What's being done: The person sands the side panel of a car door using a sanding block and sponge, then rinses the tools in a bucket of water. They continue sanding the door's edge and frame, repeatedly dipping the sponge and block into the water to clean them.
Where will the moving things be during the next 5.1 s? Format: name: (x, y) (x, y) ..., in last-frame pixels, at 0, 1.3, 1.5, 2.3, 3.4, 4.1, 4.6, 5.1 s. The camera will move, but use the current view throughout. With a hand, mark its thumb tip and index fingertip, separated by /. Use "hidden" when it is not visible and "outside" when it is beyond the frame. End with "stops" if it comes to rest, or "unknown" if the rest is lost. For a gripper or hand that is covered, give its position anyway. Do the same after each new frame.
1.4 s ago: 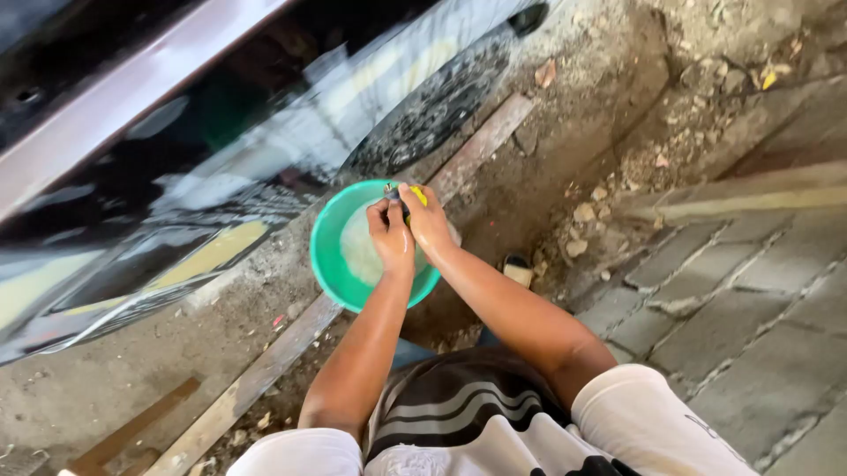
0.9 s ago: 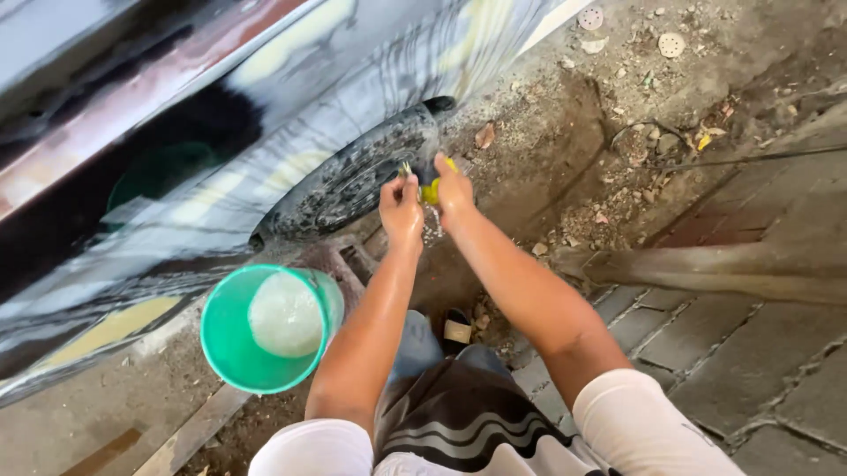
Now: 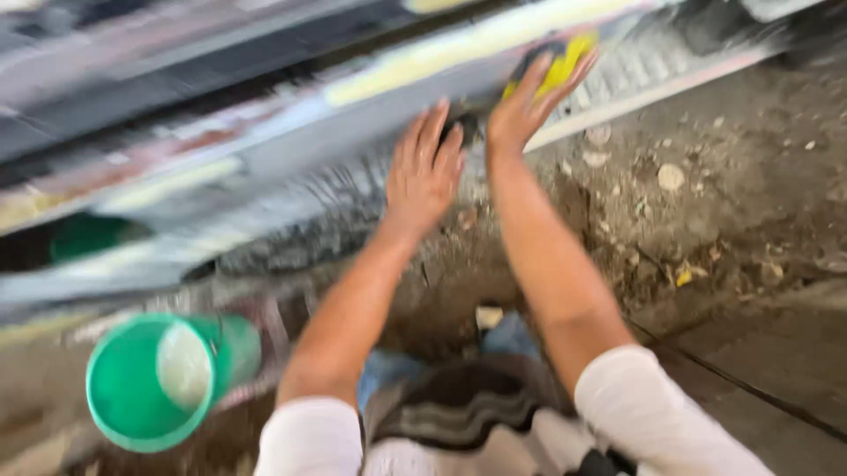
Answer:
yellow sponge cloth: (556, 66) (459, 95) (466, 122) (474, 138) (476, 135) (464, 138) stops
black sanding block: (453, 124) (433, 87) (455, 103) (564, 33) (522, 54) (498, 45) (504, 103) (443, 69)
gray sandpaper sheet with yellow backing: (453, 124) (435, 87) (457, 103) (564, 33) (524, 54) (500, 45) (506, 103) (445, 68)
left hand: (460, 156)/(457, 128) (428, 107)/(428, 93) (449, 117)/(448, 106) (535, 62)/(549, 36) (510, 88)/(517, 72) (490, 83)/(497, 62) (486, 110)/(496, 96) (456, 95)/(452, 78)
right hand: (547, 54)/(593, 48) (464, 108)/(457, 91) (469, 135)/(464, 118) (489, 150)/(468, 145) (481, 159)/(467, 147) (472, 156)/(457, 153) stops

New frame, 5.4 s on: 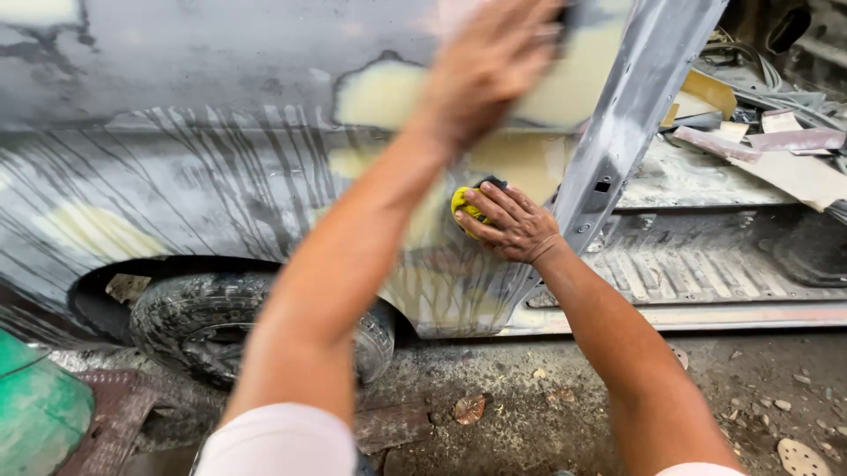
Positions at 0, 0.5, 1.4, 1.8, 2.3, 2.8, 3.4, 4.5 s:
black sanding block: (559, 19) (542, 87) (504, 104) (400, 137) (415, 158) (385, 159) (313, 146) (432, 158)
gray sandpaper sheet with yellow backing: (559, 19) (542, 87) (504, 104) (404, 137) (418, 158) (387, 159) (313, 146) (432, 158)
left hand: (530, 68)/(538, 47) (504, 112)/(518, 85) (479, 133)/(489, 122) (397, 152)/(401, 136) (416, 181)/(425, 170) (378, 178)/(381, 167) (328, 161)/(326, 155) (411, 172)/(432, 165)

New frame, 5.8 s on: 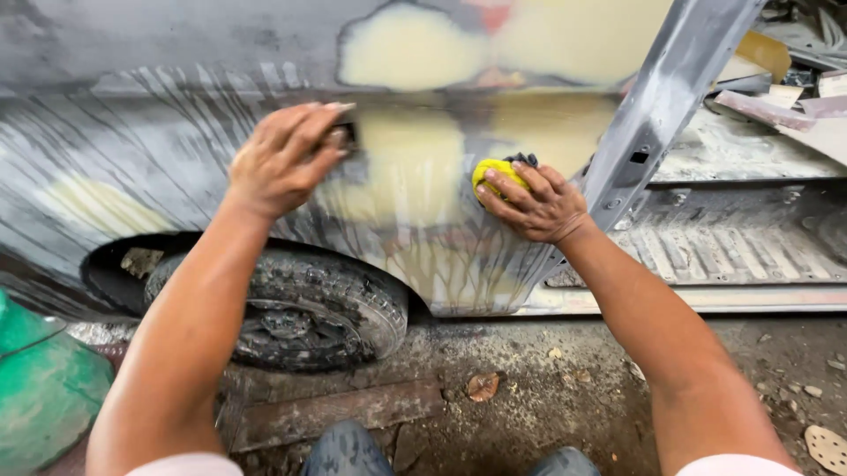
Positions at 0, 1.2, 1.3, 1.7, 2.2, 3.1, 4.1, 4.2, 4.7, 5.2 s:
yellow sponge cloth: (495, 176) (491, 178) (489, 177) (494, 185) (495, 185) (496, 183) (494, 186) (499, 186) (493, 196) (488, 205)
black sanding block: (341, 131) (412, 145) (453, 136) (435, 144) (405, 140) (347, 132) (562, 100) (416, 102) hidden hidden
gray sandpaper sheet with yellow backing: (344, 131) (415, 145) (453, 136) (435, 144) (406, 140) (350, 132) (562, 100) (416, 102) hidden hidden
left hand: (333, 148)/(348, 139) (408, 157)/(427, 159) (422, 157)/(438, 149) (396, 155)/(432, 154) (563, 159)/(587, 145) (363, 147)/(365, 139) (517, 134)/(529, 119) (406, 125)/(416, 119) (572, 162)/(587, 154) (520, 168)/(535, 161)
right hand: (499, 205)/(479, 188) (498, 209)/(473, 191) (498, 208)/(473, 189) (504, 215)/(480, 199) (511, 228)/(488, 217) (500, 210)/(481, 193) (505, 215)/(480, 200) (506, 214)/(484, 199) (512, 233)/(488, 219) (506, 219)/(481, 202)

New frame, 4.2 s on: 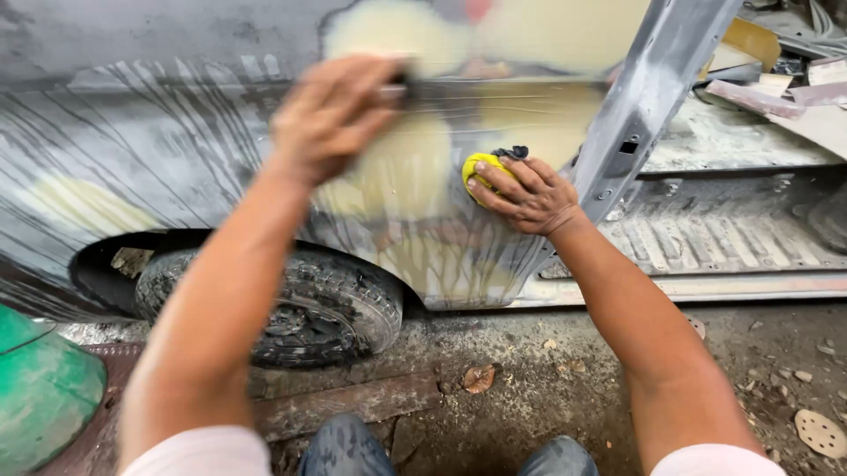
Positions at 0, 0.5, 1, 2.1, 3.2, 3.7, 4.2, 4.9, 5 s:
yellow sponge cloth: (484, 169) (480, 180) (476, 189) (492, 169) (525, 135) (357, 116) outside hidden hidden
black sanding block: (396, 83) hidden hidden (400, 135) (339, 132) (292, 147) outside hidden hidden
gray sandpaper sheet with yellow backing: (396, 83) hidden hidden (400, 135) (339, 132) (292, 147) outside hidden hidden
left hand: (387, 107)/(397, 101) (556, 143)/(570, 134) (504, 150)/(519, 142) (384, 156)/(396, 152) (356, 151)/(351, 141) (314, 155)/(291, 143) outside unknown
right hand: (492, 196)/(469, 182) (500, 217)/(475, 204) (494, 204)/(468, 187) (500, 201)/(477, 183) (518, 163)/(514, 140) (395, 148)/(347, 126) unknown

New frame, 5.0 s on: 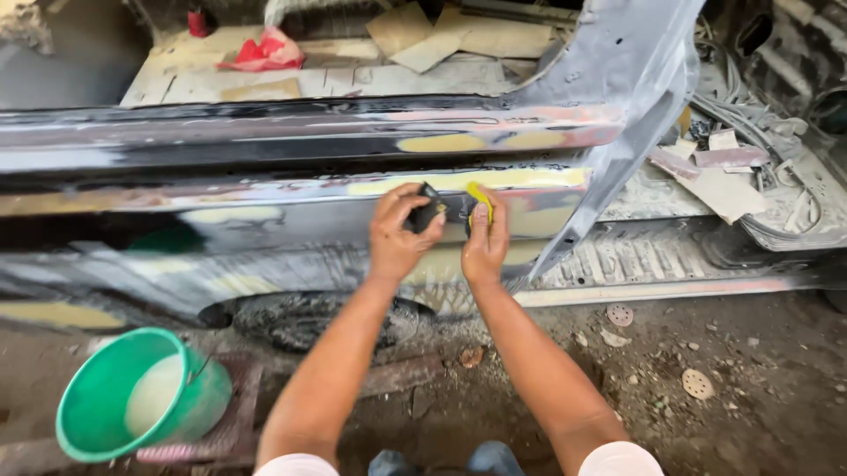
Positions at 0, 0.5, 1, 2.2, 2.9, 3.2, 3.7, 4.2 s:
yellow sponge cloth: (479, 202) (299, 340) outside outside outside outside outside outside
black sanding block: (425, 209) (312, 302) outside outside outside outside outside (52, 466)
gray sandpaper sheet with yellow backing: (425, 209) (312, 302) outside outside outside outside outside (52, 462)
left hand: (438, 217)/(425, 201) (329, 308)/(308, 290) outside outside outside outside outside/(57, 475) (36, 475)/(54, 464)
right hand: (477, 204)/(476, 189) (330, 279)/(321, 274) (188, 458)/(188, 469) (56, 468)/(58, 469) (32, 455)/(36, 451) (112, 459)/(113, 453) (79, 461)/(80, 459) (53, 468)/(74, 450)

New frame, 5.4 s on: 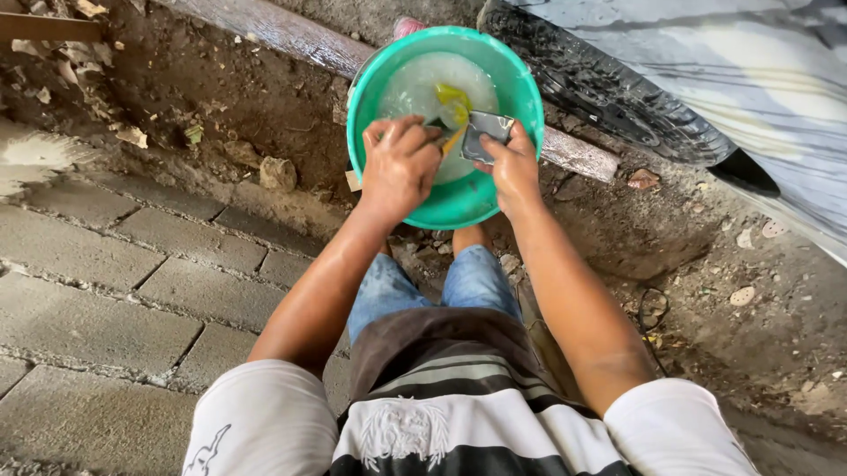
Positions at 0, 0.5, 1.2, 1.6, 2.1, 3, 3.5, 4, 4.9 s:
black sanding block: (486, 136) (471, 130) (446, 131) (472, 120) (507, 130) (507, 101) (506, 78) (514, 101) (500, 114)
gray sandpaper sheet with yellow backing: (442, 135) (438, 124) (429, 115) (435, 122) (429, 113) (447, 124) (445, 115) (457, 128) (456, 147)
left hand: (435, 158)/(435, 149) (437, 148)/(432, 139) (436, 139)/(437, 126) (428, 139)/(427, 121) (423, 167)/(438, 148) (446, 161)/(439, 110) (426, 138)/(428, 109) (432, 143)/(439, 132) (457, 118)/(448, 112)
right hand: (484, 136)/(487, 121) (470, 133)/(480, 121) (438, 161)/(447, 112) (470, 128)/(471, 96) (504, 132)/(528, 93) (474, 126)/(462, 128) (472, 130)/(493, 70) (477, 115)/(494, 91) (471, 127)/(476, 116)

